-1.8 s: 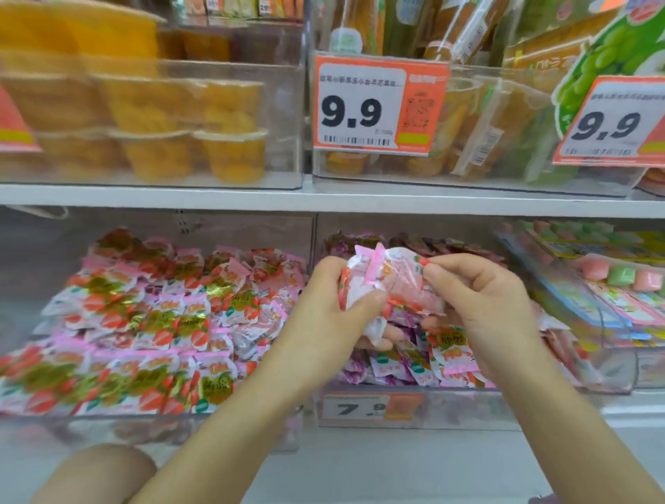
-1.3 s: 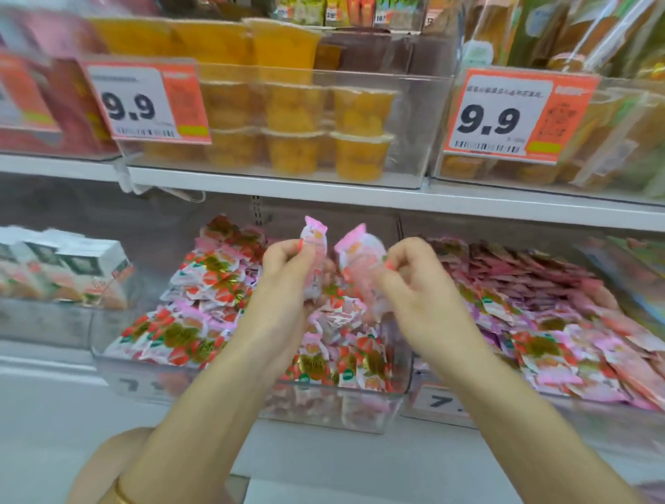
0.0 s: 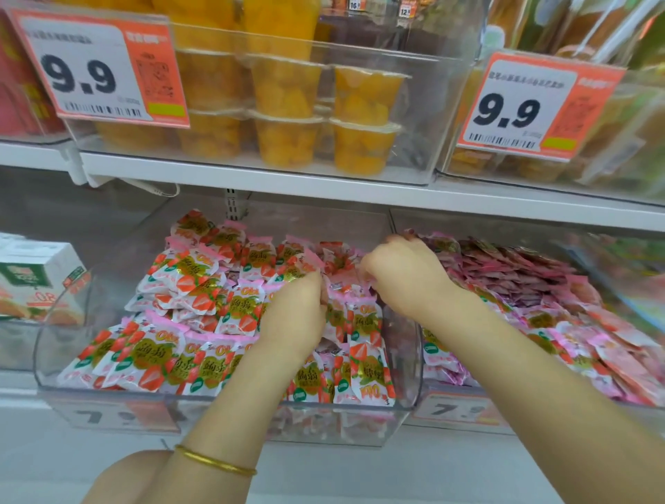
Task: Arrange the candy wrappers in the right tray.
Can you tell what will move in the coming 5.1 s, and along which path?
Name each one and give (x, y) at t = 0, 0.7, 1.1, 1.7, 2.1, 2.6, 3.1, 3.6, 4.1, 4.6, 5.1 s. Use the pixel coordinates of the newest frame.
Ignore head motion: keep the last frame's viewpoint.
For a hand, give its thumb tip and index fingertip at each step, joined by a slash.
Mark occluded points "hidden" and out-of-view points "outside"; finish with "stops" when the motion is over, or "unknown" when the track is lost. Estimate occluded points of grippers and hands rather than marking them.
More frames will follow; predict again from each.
pink strawberry candy packet: hidden hidden hidden hidden hidden hidden (497, 312) (491, 305) (453, 269) (324, 281) (323, 323)
pink strawberry candy packet: (545, 348) (545, 348) (545, 348) (545, 348) (526, 339) (527, 341) (532, 291) (525, 277) (509, 285) (356, 287) (353, 318)
left hand: (313, 299)/(321, 295) (331, 291)/(369, 263) (454, 288)/(480, 282) (458, 298)/(473, 294) (446, 308)/(463, 299) (449, 307)/(463, 300) (495, 304)/(494, 268) (491, 300)/(502, 274) (438, 281)/(430, 263) (280, 280)/(291, 243) (308, 271)/(325, 240)
right hand: (380, 271)/(365, 274) (550, 294)/(520, 281) (485, 320)/(479, 280) (550, 338)/(544, 342) (513, 340)/(547, 322) (519, 348)/(548, 330) (526, 309)/(555, 293) (528, 301)/(523, 275) (515, 270)/(488, 266) (328, 274)/(339, 266) (374, 262)/(360, 251)

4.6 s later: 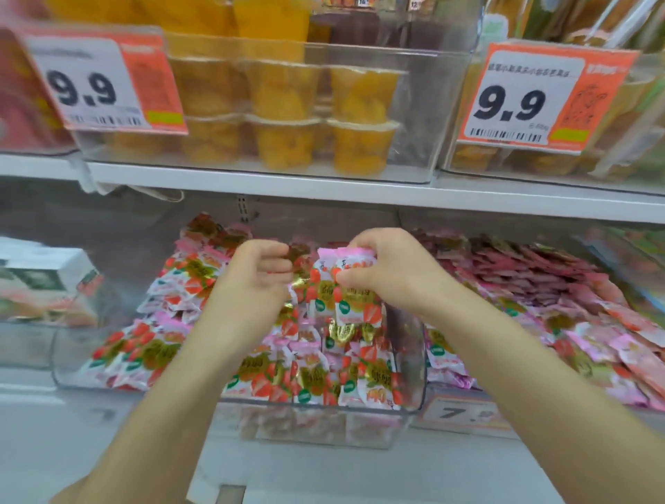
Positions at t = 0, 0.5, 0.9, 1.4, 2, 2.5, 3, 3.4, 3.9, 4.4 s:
pink strawberry candy packet: (326, 283) (327, 325) (327, 325) (327, 325) (327, 325) (327, 325) (327, 325) hidden hidden hidden
pink strawberry candy packet: (357, 289) (358, 319) (358, 319) (358, 319) (358, 319) (358, 319) hidden hidden hidden hidden
pink strawberry candy packet: hidden hidden hidden hidden (641, 272) (487, 259) (473, 278) (445, 301) (331, 272) (325, 318)
pink strawberry candy packet: hidden hidden hidden hidden (655, 312) (505, 305) (519, 303) (489, 310) (365, 273) (360, 319)
left hand: (282, 282)/(291, 245) (309, 274)/(325, 241) (485, 303)/(527, 288) (506, 308)/(543, 304) (520, 303)/(556, 284) (505, 281)/(502, 243) (475, 275)/(470, 247) (454, 289)/(451, 247) (293, 241)/(289, 212) (304, 246)/(304, 217)
right hand: (329, 276)/(340, 268) (376, 263)/(363, 252) (583, 324)/(565, 311) (585, 369)/(600, 306) outside/(657, 275) (506, 274)/(490, 263) (507, 296)/(500, 283) (455, 295)/(456, 252) (332, 258)/(341, 250) (367, 262)/(355, 255)

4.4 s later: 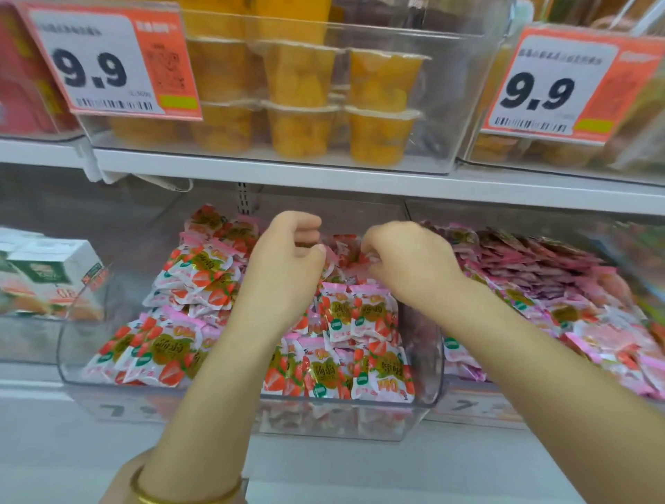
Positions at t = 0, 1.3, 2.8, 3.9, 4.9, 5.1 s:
pair of strawberry candy packets: hidden hidden (541, 267) (393, 275) hidden hidden
left hand: (320, 238)/(319, 208) (589, 314)/(620, 305) (558, 264)/(530, 258) (315, 247)/(326, 230) (405, 264)/(432, 248) (542, 301)/(571, 290)
right hand: (381, 255)/(368, 248) (561, 312)/(582, 281) (552, 287)/(551, 250) (372, 248)/(387, 242) (478, 297)/(465, 271) (587, 331)/(574, 316)

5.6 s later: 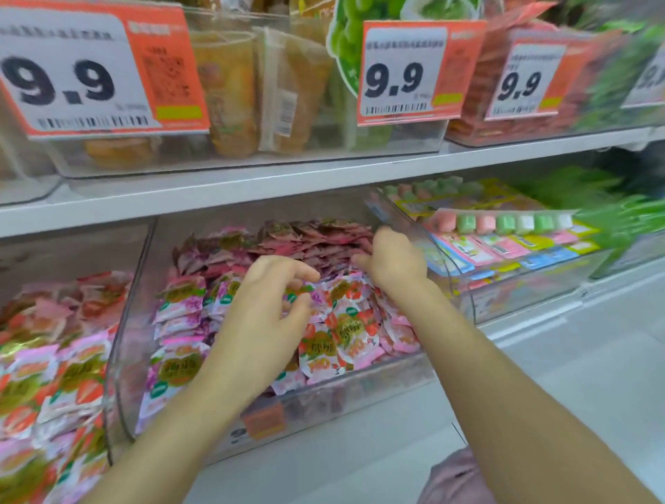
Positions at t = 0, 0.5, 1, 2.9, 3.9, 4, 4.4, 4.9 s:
pink strawberry candy packet: hidden hidden (211, 292) (8, 396) hidden hidden hidden hidden
pink strawberry candy packet: hidden hidden (273, 288) (82, 374) (82, 374) (82, 374) (82, 374) hidden
pink strawberry candy packet: hidden hidden hidden hidden (342, 294) (338, 291) (323, 256) (114, 292)
pink strawberry candy packet: (355, 333) (355, 333) hidden hidden (355, 332) (354, 329) (354, 307) (235, 350)
left hand: (304, 289)/(324, 276) (301, 287)/(321, 274) (217, 304)/(202, 263) outside (281, 305)/(294, 294) (280, 304)/(292, 294) (279, 294)/(284, 262) (150, 283)/(106, 236)
right hand: (356, 251)/(379, 243) (361, 241)/(377, 253) (226, 248)/(229, 268) (96, 324)/(93, 320) (323, 317)/(330, 278) (320, 311)/(325, 275) (329, 281)/(330, 248) (224, 315)/(216, 279)

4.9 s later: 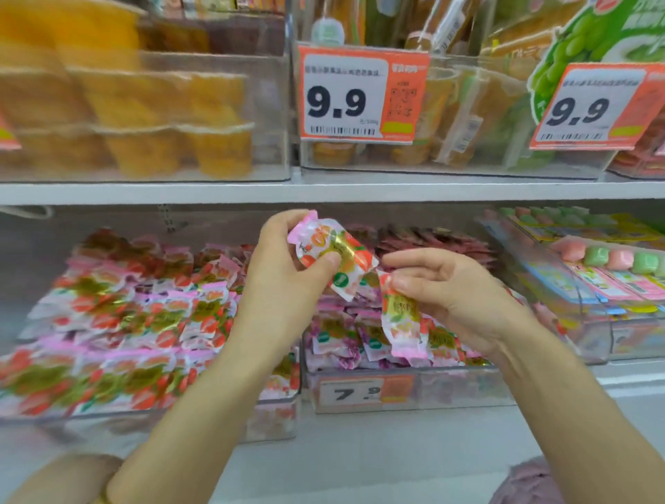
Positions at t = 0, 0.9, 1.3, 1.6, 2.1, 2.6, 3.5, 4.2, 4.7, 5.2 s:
pink strawberry candy packet: (335, 253) (186, 370) (199, 379) (198, 383) hidden hidden hidden hidden hidden hidden
pink strawberry candy packet: (403, 317) (224, 359) (232, 374) (228, 379) hidden hidden hidden hidden hidden hidden
pink strawberry candy packet: (442, 341) (442, 341) (442, 341) (442, 341) (442, 341) (434, 336) (420, 258) (409, 274) (400, 272) (322, 286)
pink strawberry candy packet: hidden hidden hidden hidden hidden hidden hidden (488, 304) (471, 297) (356, 290)
left hand: (339, 253)/(324, 213) (205, 339)/(195, 325) (212, 347)/(206, 328) (218, 335)/(214, 327) (371, 304)/(381, 294) (387, 302)/(396, 294) (423, 261)/(410, 262) (403, 269)/(397, 275) (395, 275)/(392, 270) (319, 294)/(318, 280)
right hand: (394, 288)/(382, 260) (258, 313)/(242, 306) (268, 355)/(252, 369) (263, 347)/(246, 353) (462, 295)/(436, 289) (417, 347)/(423, 311) (498, 264)/(495, 254) (480, 312)/(496, 306) (471, 286)/(469, 285) (344, 270)/(338, 262)

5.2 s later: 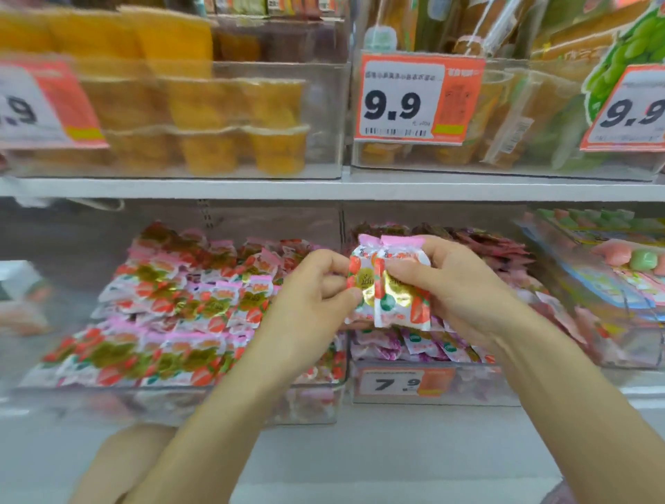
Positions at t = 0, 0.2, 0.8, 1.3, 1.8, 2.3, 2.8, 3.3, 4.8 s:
pink strawberry candy packet: (366, 281) (270, 284) (238, 359) (238, 359) hidden hidden hidden hidden hidden
pink strawberry candy packet: (402, 284) (297, 284) (272, 334) (267, 358) hidden hidden hidden hidden hidden
pink strawberry candy packet: hidden hidden hidden hidden hidden hidden (500, 232) (411, 252) (242, 331)
pink strawberry candy packet: hidden hidden hidden hidden hidden hidden (498, 278) (426, 300) (280, 312)
left hand: (365, 287)/(366, 274) (264, 293)/(265, 278) (193, 301)/(207, 287) (224, 299)/(240, 281) (448, 289)/(476, 278) (481, 283)/(507, 276) (475, 270)/(477, 242) (418, 267)/(409, 251) (239, 302)/(238, 281)
right hand: (389, 265)/(382, 258) (283, 263)/(291, 264) (252, 320)/(267, 299) (271, 331)/(263, 312) (524, 298)/(521, 291) (508, 294)/(537, 292) (501, 245)/(509, 266) (424, 287)/(404, 259) (271, 338)/(292, 313)

